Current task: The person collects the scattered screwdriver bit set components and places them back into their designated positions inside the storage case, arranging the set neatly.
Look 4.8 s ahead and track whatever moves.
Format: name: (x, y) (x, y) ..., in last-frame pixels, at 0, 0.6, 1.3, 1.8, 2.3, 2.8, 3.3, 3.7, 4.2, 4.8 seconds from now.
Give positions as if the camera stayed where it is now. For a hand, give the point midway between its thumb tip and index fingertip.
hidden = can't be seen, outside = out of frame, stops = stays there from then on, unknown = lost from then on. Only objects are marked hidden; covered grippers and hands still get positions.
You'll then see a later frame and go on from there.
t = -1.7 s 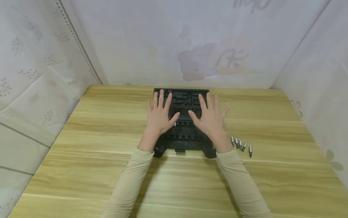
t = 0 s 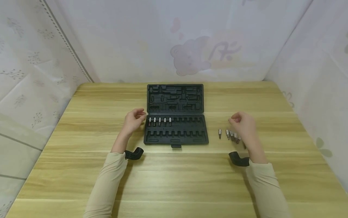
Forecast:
silver screwdriver bit socket: (244, 145) (244, 145) (245, 143) (245, 143) (248, 140) (245, 134) (236, 129) (226, 124) (212, 120) (196, 116)
right hand: (237, 119) (252, 134) (253, 143) (251, 144) (254, 140) (252, 133) (243, 129) (233, 124) (220, 119) (203, 117)

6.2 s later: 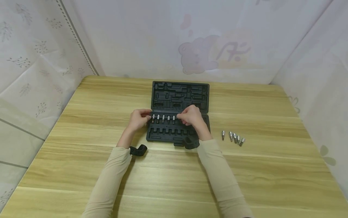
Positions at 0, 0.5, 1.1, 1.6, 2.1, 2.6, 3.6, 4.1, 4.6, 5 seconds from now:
right hand: (185, 118) (185, 119) (187, 118) (188, 115) (188, 117) (188, 115) (186, 118) (190, 114) (199, 114) (209, 115)

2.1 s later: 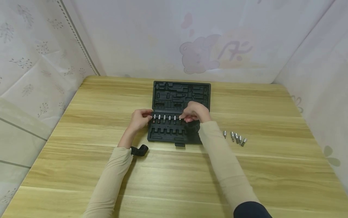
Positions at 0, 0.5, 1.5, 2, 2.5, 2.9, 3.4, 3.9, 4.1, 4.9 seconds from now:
right hand: (189, 117) (189, 115) (187, 118) (191, 114) (200, 114) (210, 115) (221, 117) (229, 118) (233, 120) (250, 134)

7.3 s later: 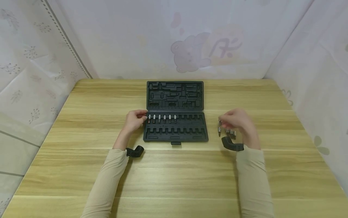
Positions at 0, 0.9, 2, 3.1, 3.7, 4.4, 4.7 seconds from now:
silver screwdriver bit socket: (220, 122) (200, 116) (180, 117) stops
right hand: (228, 120) (207, 115) (186, 116) (188, 118) (187, 118) (188, 118) (190, 116)

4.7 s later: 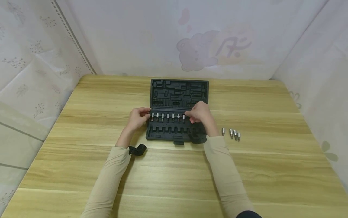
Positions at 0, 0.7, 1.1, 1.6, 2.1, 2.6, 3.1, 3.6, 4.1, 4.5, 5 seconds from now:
silver screwdriver bit socket: (239, 136) (239, 136) (239, 136) (239, 136) (239, 136) (239, 137) (240, 138) (237, 135) (225, 127) (215, 120) (204, 117)
right hand: (193, 116) (210, 114) (223, 115) (239, 122) (247, 132) (248, 135) (247, 137) (244, 134) (233, 124) (222, 118) (211, 115)

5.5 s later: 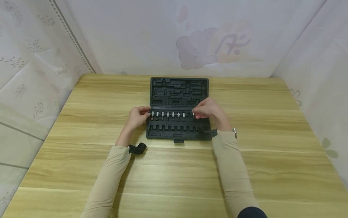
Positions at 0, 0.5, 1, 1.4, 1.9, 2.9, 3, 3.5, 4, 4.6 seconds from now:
right hand: (200, 112) (195, 113) (196, 114) (197, 114) (198, 115) (214, 113) (218, 114) (234, 119) (243, 126) (244, 131)

